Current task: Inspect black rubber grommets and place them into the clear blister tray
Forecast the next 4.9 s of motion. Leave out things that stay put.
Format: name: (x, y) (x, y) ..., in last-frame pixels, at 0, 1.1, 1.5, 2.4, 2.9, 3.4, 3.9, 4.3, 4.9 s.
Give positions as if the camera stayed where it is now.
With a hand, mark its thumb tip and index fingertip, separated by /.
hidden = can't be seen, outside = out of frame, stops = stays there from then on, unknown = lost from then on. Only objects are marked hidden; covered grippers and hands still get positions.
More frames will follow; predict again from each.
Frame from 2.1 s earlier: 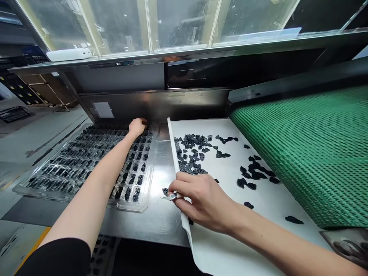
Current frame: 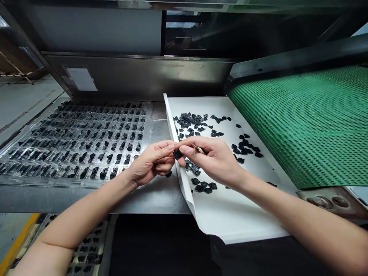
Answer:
small metal trimming knife: (198, 150) (196, 156) (196, 156) (189, 149) (190, 150) (190, 151) (189, 151) (189, 151) (193, 147)
black rubber grommet: (178, 153) (177, 164) (178, 162) (171, 145) (172, 145) (171, 147) (170, 146) (171, 147) (175, 154)
left hand: (177, 145)/(179, 151) (175, 166)/(177, 158) (175, 163)/(180, 155) (170, 144)/(171, 141) (171, 145)/(170, 143) (170, 148)/(168, 144) (169, 145)/(167, 143) (170, 147)/(168, 145) (173, 153)/(172, 151)
right hand: (180, 148)/(175, 154) (182, 158)/(178, 160) (182, 156)/(175, 148) (181, 149)/(175, 135) (182, 150)/(175, 137) (183, 150)/(173, 139) (181, 151)/(175, 134) (182, 150)/(176, 133) (184, 148)/(177, 130)

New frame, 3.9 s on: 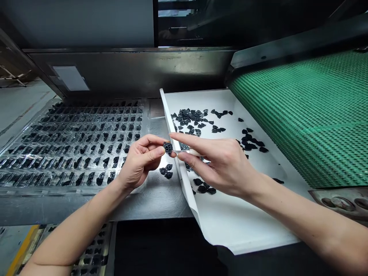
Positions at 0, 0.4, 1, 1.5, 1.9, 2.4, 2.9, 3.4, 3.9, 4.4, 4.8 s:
small metal trimming knife: (190, 153) (190, 153) (193, 148) (191, 153) (188, 157) (184, 163) (183, 163) (185, 162) (189, 159) (191, 161) (201, 146)
black rubber grommet: (168, 148) (169, 150) (174, 156) (126, 97) (137, 99) (132, 101) hidden hidden hidden hidden hidden
left hand: (166, 148)/(165, 145) (168, 149)/(167, 147) (172, 156)/(171, 153) (127, 95)/(128, 94) (141, 98)/(137, 97) (137, 104)/(133, 101) (139, 104)/(135, 100) (139, 84)/(136, 93) (160, 96)/(200, 116) (165, 118)/(196, 126) (173, 154)/(180, 147)
right hand: (181, 153)/(173, 135) (182, 152)/(174, 133) (184, 149)/(175, 129) (184, 153)/(171, 134) (185, 158)/(169, 140) (182, 163)/(165, 151) (181, 165)/(165, 152) (182, 163)/(167, 150) (181, 160)/(173, 150) (181, 162)/(180, 162) (180, 148)/(184, 153)

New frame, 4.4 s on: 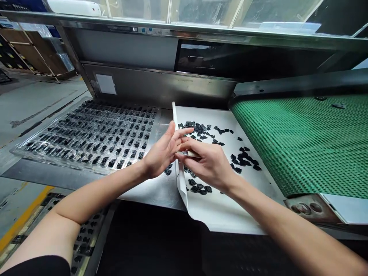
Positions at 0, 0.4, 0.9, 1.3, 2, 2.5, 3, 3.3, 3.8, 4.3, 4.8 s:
small metal trimming knife: (189, 154) (197, 144) (192, 146) (189, 147) (185, 149) (185, 149) (184, 150) (184, 150) (185, 150) (185, 150) (193, 144)
black rubber grommet: hidden (181, 148) (176, 150) (172, 145) (172, 146) (172, 147) (172, 147) (172, 147) (171, 147) (170, 146) (171, 149)
left hand: (175, 118)/(196, 130) (177, 146)/(182, 143) (175, 150)/(182, 142) (171, 144)/(175, 140) (172, 146)/(173, 143) (172, 147)/(173, 143) (171, 147)/(172, 143) (171, 147)/(172, 144) (171, 147)/(172, 144) (169, 146)/(172, 142) (171, 150)/(173, 146)
right hand: (181, 153)/(180, 154) (182, 142)/(185, 148) (182, 144)/(182, 137) (183, 147)/(178, 137) (182, 151)/(175, 141) (182, 151)/(175, 142) (181, 151)/(175, 142) (182, 149)/(174, 142) (183, 149)/(175, 142) (181, 149)/(178, 137) (186, 145)/(183, 131)

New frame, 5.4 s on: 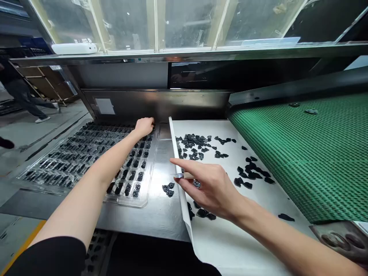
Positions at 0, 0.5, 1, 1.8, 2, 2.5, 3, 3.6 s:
small metal trimming knife: (185, 176) (182, 182) (177, 187) (314, 105) (308, 105) (289, 98) (279, 102) (193, 208)
left hand: (156, 125)/(154, 123) (145, 121)/(146, 119) (151, 130)/(153, 122) (195, 194)/(205, 202) (192, 194)/(204, 204) (191, 194)/(198, 202) (190, 192)/(199, 201) (180, 185)/(186, 187)
right hand: (181, 176)/(172, 160) (177, 182)/(168, 169) (184, 186)/(184, 187) (295, 115)/(304, 109) (294, 114)/(305, 109) (276, 107)/(287, 104) (265, 110)/(275, 103) (178, 218)/(182, 210)

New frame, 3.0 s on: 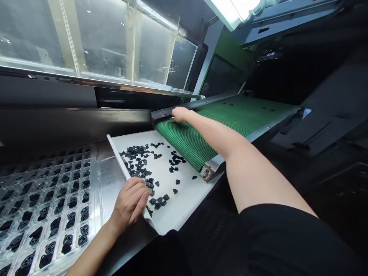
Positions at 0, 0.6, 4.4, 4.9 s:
small metal trimming knife: (174, 117) (150, 200) hidden hidden
left hand: (145, 193)/(153, 196) (136, 188)/(141, 190) unknown
right hand: (170, 122)/(173, 118) (142, 216)/(143, 209) unknown

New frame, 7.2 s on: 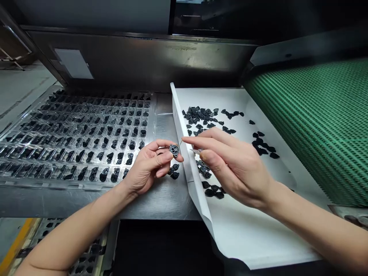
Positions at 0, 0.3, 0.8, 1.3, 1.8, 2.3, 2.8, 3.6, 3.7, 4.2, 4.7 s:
small metal trimming knife: (200, 153) (193, 155) (190, 157) (188, 157) (188, 156) (194, 155) (189, 156) (189, 156) (188, 156) (188, 156) (201, 154)
right hand: (199, 153)/(184, 141) (191, 157)/(182, 143) (192, 158)/(181, 144) (193, 157)/(181, 146) (193, 157)/(181, 148) (194, 155)/(184, 141) (194, 157)/(180, 147) (193, 158)/(179, 147) (194, 157)/(179, 147) (193, 157)/(179, 147) (190, 158)/(183, 138)

